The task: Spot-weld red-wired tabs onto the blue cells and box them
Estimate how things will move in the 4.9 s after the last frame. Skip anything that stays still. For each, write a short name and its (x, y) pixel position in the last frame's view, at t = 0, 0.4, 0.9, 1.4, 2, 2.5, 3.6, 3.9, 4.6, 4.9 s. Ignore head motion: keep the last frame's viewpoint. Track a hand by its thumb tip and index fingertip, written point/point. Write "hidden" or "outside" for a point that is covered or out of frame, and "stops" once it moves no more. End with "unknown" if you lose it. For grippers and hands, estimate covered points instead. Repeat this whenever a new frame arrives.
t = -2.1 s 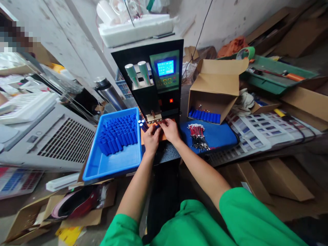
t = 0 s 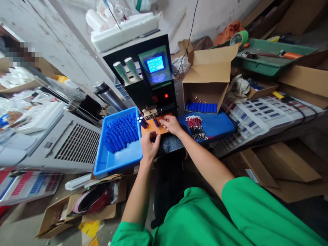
left hand: (160, 134)/(157, 133) (158, 131)/(159, 131) (158, 129)/(157, 128) (160, 130)/(160, 122) (158, 123)/(158, 124) (158, 123)/(158, 122) stops
right hand: (158, 119)/(163, 124) (158, 121)/(163, 124) (158, 123)/(161, 124) (161, 116)/(164, 120) (160, 116)/(164, 120) (159, 115)/(163, 119) (153, 117)/(157, 120) stops

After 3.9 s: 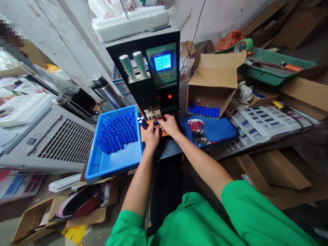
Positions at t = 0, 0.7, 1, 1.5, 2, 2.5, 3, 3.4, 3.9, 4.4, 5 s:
blue cylindrical battery cell: (156, 124) (156, 124) (156, 123) (158, 125) (169, 119) (192, 106) stops
right hand: (155, 118)/(159, 121) (155, 118)/(160, 122) (155, 118)/(160, 122) (162, 125)/(162, 119) (165, 118)/(165, 116) (190, 106)/(191, 103) (189, 107)/(190, 106) (191, 105)/(191, 102) (198, 118)/(197, 122) (197, 117)/(197, 122) (200, 109)/(205, 113)

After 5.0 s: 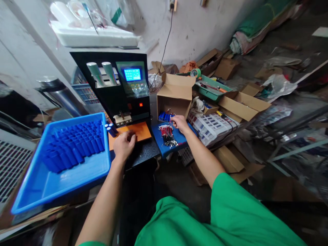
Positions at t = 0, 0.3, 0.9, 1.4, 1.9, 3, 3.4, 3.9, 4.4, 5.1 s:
blue cylindrical battery cell: (113, 131) (113, 131) (113, 131) (113, 131) (113, 131) (126, 136) stops
red-wired metal tab lead: (171, 120) (170, 125) (161, 123) (149, 126) (137, 142) (133, 131) (130, 130) (130, 130) (130, 130) (133, 132)
left hand: (134, 135)/(132, 132) (134, 135)/(133, 132) (146, 135)/(145, 131) (146, 135)/(145, 135) (139, 143)/(137, 147) (131, 135)/(129, 133) stops
right hand: (169, 119)/(172, 122) (169, 124)/(172, 127) (160, 120)/(163, 123) (147, 123)/(150, 127) (136, 140)/(139, 141) (133, 126)/(135, 129) (130, 127)/(131, 129) (128, 126)/(131, 129) (128, 126)/(130, 129) (132, 133)/(136, 136)

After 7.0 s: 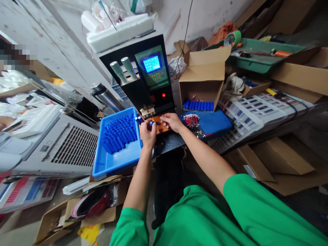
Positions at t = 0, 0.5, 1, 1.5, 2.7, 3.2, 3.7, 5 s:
left hand: (154, 123)/(152, 122) (158, 121)/(155, 119) (161, 124)/(159, 120) (160, 124)/(158, 121) (157, 121)/(155, 120) stops
right hand: (158, 117)/(162, 121) (158, 114)/(162, 118) (157, 113)/(162, 117) (155, 118)/(160, 120) (158, 113)/(163, 118) (154, 115)/(158, 120) (154, 116)/(156, 120) (153, 117)/(155, 120)

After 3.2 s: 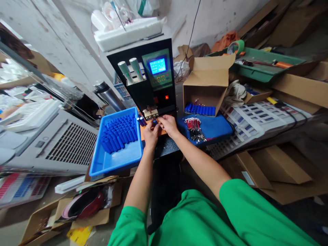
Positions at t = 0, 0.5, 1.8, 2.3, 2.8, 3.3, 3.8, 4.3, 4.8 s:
blue cylindrical battery cell: (155, 124) (154, 124) (154, 124) (155, 124) (154, 124) (159, 125) (189, 106) stops
right hand: (157, 116)/(160, 121) (157, 117)/(158, 121) (155, 118)/(157, 121) (156, 118)/(157, 121) (158, 119)/(160, 123) (157, 125)/(157, 122) (189, 103)/(189, 99) (190, 107)/(189, 106) (200, 103)/(198, 103)

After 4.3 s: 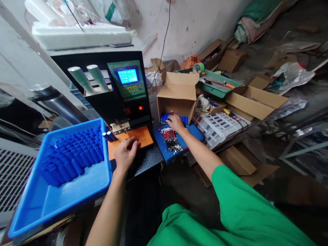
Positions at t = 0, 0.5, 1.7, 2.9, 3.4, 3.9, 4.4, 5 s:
blue cylindrical battery cell: (111, 137) (111, 137) (111, 137) (111, 137) (111, 137) (108, 141) (125, 142) (127, 141)
red-wired metal tab lead: hidden hidden (158, 129) (147, 146) (139, 155) (146, 156) (145, 145) (131, 137)
left hand: (137, 141)/(135, 138) (137, 141)/(135, 138) (136, 142)/(137, 139) (148, 150)/(147, 152) (133, 154)/(132, 155) (110, 144)/(110, 138) (132, 142)/(130, 139) (132, 141)/(130, 136)
right hand: (166, 120)/(166, 119) (176, 117)/(174, 116) (158, 128)/(157, 128) (149, 140)/(150, 139) (139, 154)/(143, 153) (141, 155)/(145, 154) (141, 141)/(145, 142) (129, 133)/(131, 135)

